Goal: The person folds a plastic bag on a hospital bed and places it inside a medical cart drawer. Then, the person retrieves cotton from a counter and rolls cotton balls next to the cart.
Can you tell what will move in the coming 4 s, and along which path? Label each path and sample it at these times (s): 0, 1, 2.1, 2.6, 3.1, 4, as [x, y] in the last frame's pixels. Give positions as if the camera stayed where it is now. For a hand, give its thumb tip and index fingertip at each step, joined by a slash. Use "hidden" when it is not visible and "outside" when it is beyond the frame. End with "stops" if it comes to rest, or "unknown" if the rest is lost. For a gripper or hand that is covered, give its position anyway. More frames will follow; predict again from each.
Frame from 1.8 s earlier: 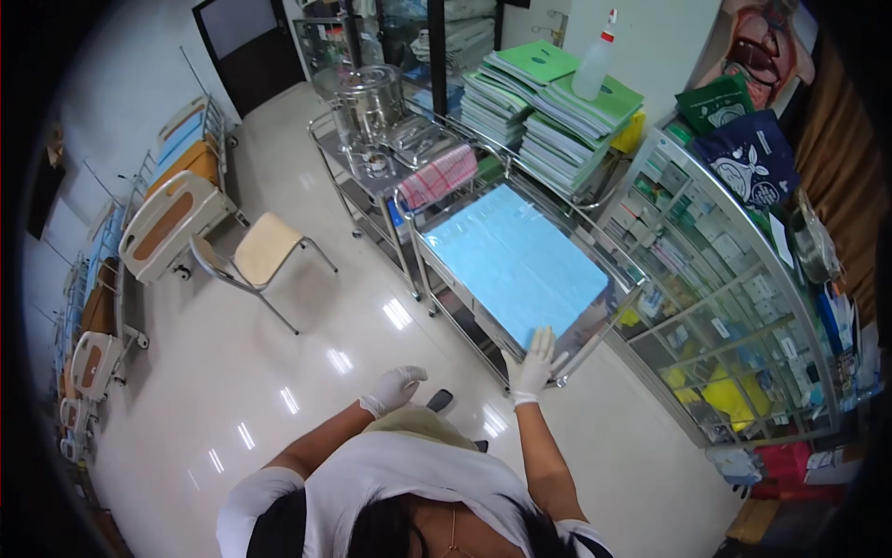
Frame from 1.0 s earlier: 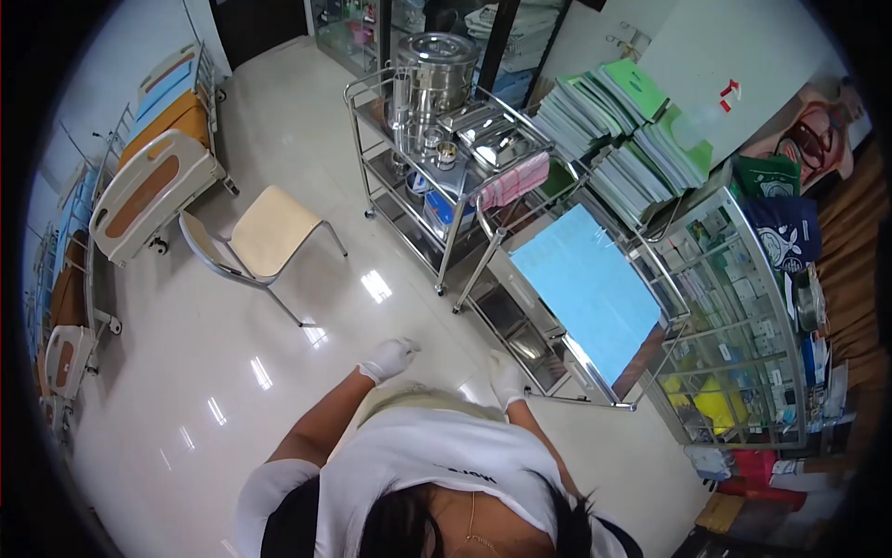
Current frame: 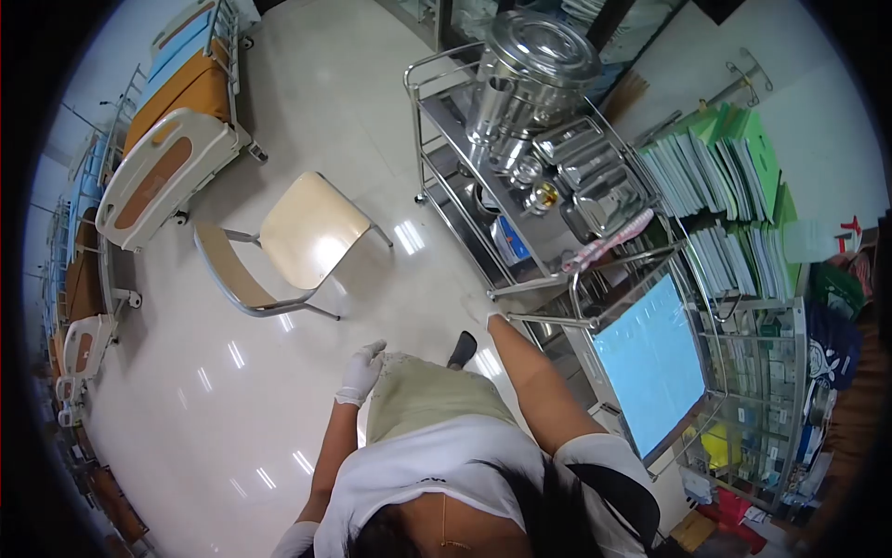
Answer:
left hand: [381, 356]/[385, 343] [353, 341]/[360, 338] [494, 479]/[495, 472] [598, 480]/[596, 478] [636, 511]/[624, 509] [709, 516]/[706, 513]
right hand: [463, 299]/[469, 308] [396, 329]/[400, 333] [504, 487]/[509, 480] [543, 503]/[544, 496] [581, 494]/[575, 493] [652, 525]/[647, 523]

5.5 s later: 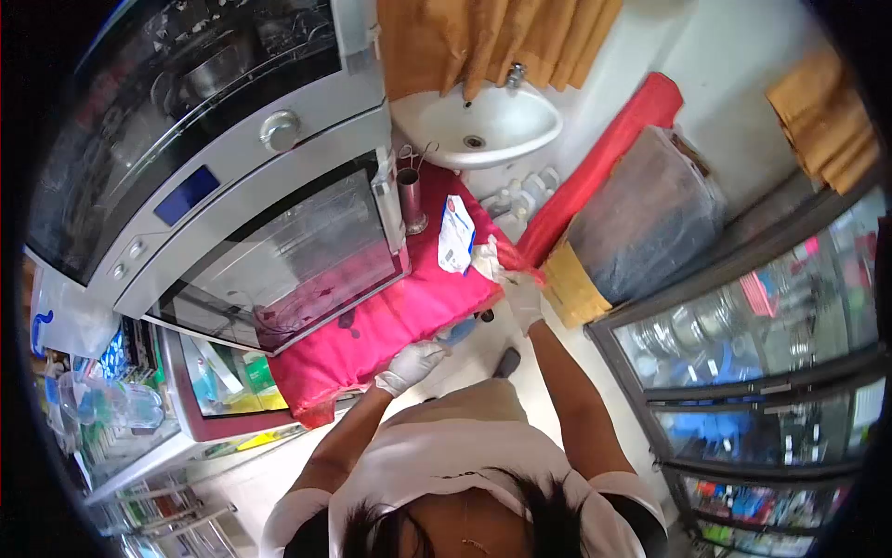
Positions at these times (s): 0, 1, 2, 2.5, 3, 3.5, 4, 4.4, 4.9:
white cotton wad: hidden hidden [527, 295] [537, 314] [533, 268] [537, 275] [480, 428] [444, 547] outside
left hand: [440, 355]/[447, 353] [496, 324]/[498, 317] [514, 301]/[518, 300] [527, 308]/[533, 310] [526, 260]/[526, 264] [542, 275]/[541, 273] [495, 427]/[491, 422] [450, 545]/[445, 536] outside
right hand: [501, 281]/[500, 277] [489, 249]/[482, 244] [538, 286]/[525, 285] [481, 228]/[462, 207] [528, 101]/[518, 93] [536, 263]/[523, 263] [476, 424]/[469, 427] [437, 549]/[432, 549] outside

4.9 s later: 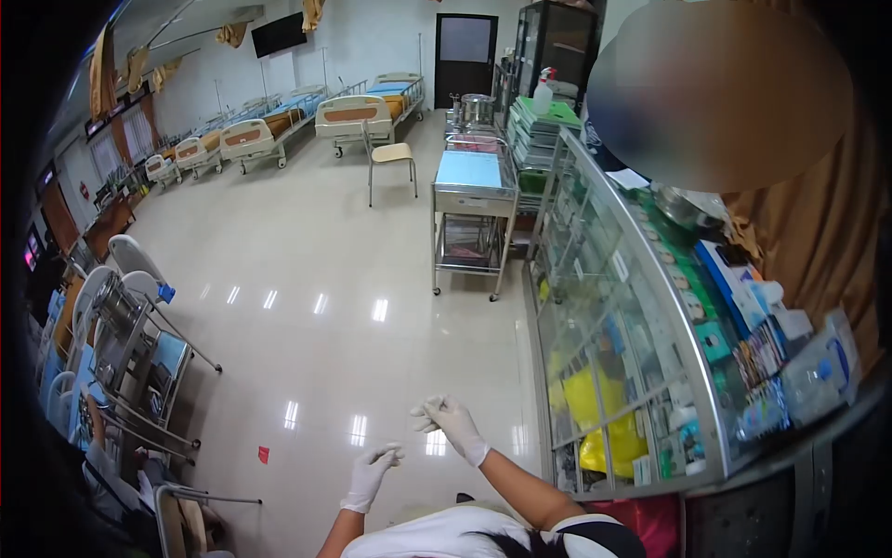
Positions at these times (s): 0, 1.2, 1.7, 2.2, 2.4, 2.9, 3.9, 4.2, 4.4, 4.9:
white cotton wad: [421, 414] [361, 187] [361, 168] [392, 152] [406, 139] [433, 143] [450, 157] [450, 159] [449, 155] [414, 145]
left hand: [396, 457]/[400, 452] [323, 189]/[328, 193] [332, 159]/[338, 164] [367, 137]/[372, 143] [381, 129]/[385, 134] [418, 126]/[419, 132] [431, 130]/[431, 134] [424, 135]/[424, 139] [417, 136]/[417, 141] [414, 138]/[415, 142]
right hand: [429, 405]/[426, 408] [360, 184]/[361, 190] [361, 165]/[363, 170] [391, 149]/[392, 153] [406, 136]/[406, 140] [433, 142]/[433, 144] [452, 155]/[450, 158] [452, 156]/[451, 160] [451, 153]/[450, 157] [418, 143]/[420, 146]

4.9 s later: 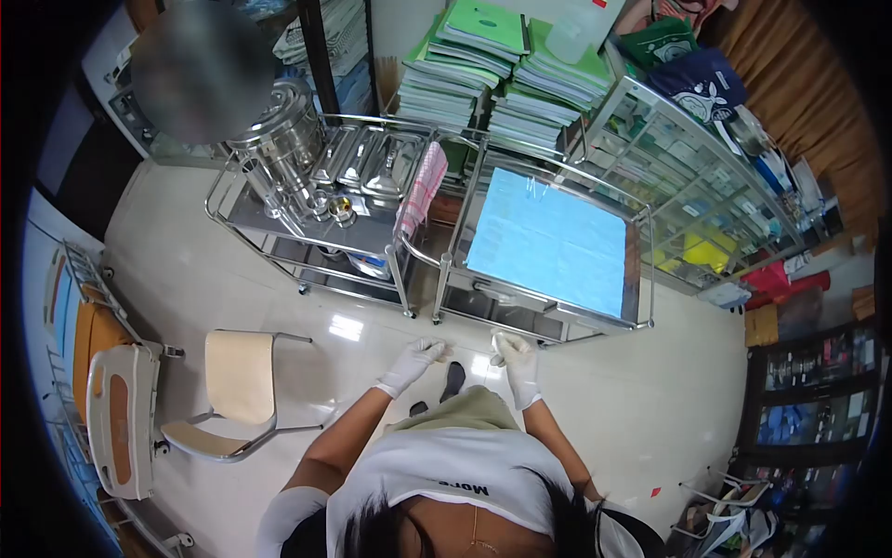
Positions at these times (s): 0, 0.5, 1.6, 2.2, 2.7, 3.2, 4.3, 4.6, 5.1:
narrow stainless steel tray lid: [336, 155] [336, 155] [336, 155] [336, 155] [332, 159] [336, 162] [439, 155] [544, 199] [562, 267]
white cotton wad: [496, 350] [499, 392] [460, 285] [367, 221] [311, 216] [308, 217] [361, 212] [415, 226] hidden
left hand: [441, 346]/[448, 346] [450, 354]/[457, 357] [463, 284]/[465, 286] [363, 221]/[371, 216] [303, 215]/[313, 213] [301, 216]/[312, 213] [352, 203]/[366, 202] [415, 214]/[428, 217] [473, 267]/[476, 251]
right hand: [500, 341]/[495, 335] [503, 385]/[500, 378] [514, 248]/[509, 247] [347, 144]/[351, 158] [328, 149]/[342, 161] [333, 146]/[337, 159] [449, 142]/[446, 157] [552, 194]/[549, 207] [565, 266]/[564, 279]

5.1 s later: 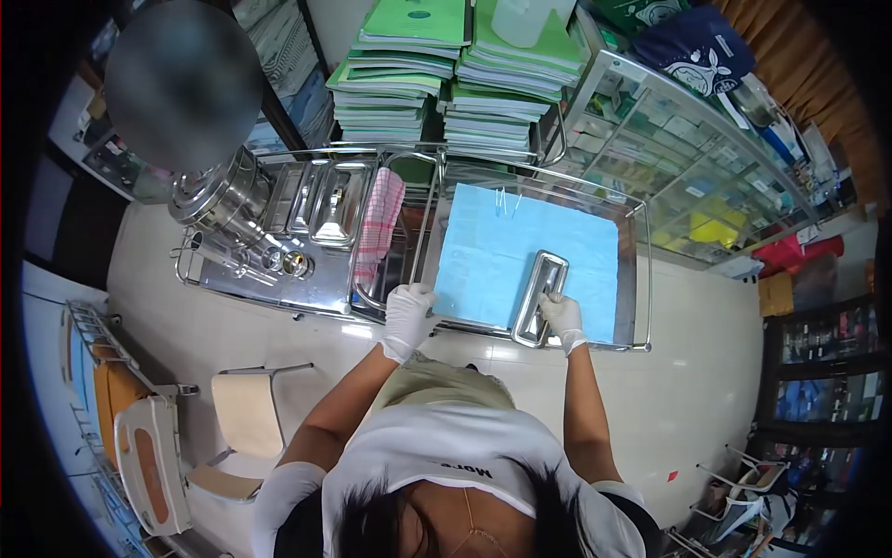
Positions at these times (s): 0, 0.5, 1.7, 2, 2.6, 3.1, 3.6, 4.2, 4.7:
white cotton wad: hidden hidden hidden hidden [489, 322] [469, 309] [457, 298] [433, 298] [330, 339]
left hand: [433, 318]/[434, 300] [440, 320]/[443, 299] [436, 318]/[439, 310] [436, 317]/[441, 308] [424, 310]/[429, 308] [440, 310]/[443, 309] [443, 302]/[445, 302] [422, 299]/[421, 299] [325, 348]/[327, 351]
right hand: [542, 298]/[543, 311] [536, 296]/[537, 310] [539, 297]/[528, 300] [531, 303]/[525, 303] [488, 317]/[486, 307] [469, 305]/[470, 300] [455, 296]/[457, 294] [432, 293]/[435, 290] [336, 337]/[333, 333]

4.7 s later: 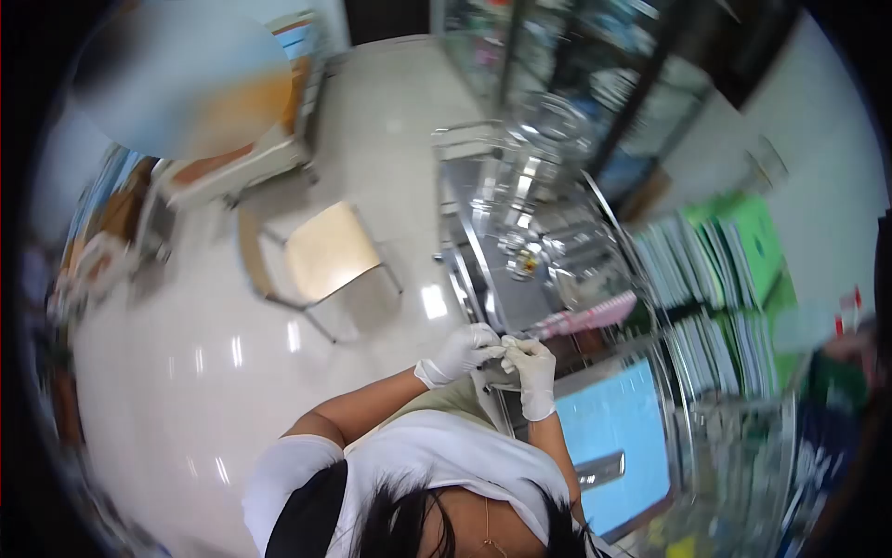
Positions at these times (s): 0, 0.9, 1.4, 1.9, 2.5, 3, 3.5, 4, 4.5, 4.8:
white cotton wad: [506, 349] [368, 435] [330, 443] [299, 446] [303, 409] [423, 350] [520, 293] [532, 236] [518, 220] [517, 214]
left hand: [500, 352]/[497, 354] [354, 443]/[356, 444] [325, 456]/[328, 455] [292, 457]/[296, 458] [300, 417]/[303, 426] [420, 352]/[417, 361] [518, 293]/[520, 294] [527, 235]/[533, 237] [512, 217]/[518, 221] [511, 210]/[516, 216]
right hand: [508, 351]/[508, 345] [369, 431]/[363, 427] [337, 440]/[331, 435] [307, 438]/[309, 435] [308, 404]/[305, 402] [450, 344]/[446, 344] [538, 291]/[535, 294] [558, 223]/[559, 226] [556, 219]/[555, 224] [559, 215]/[561, 221]

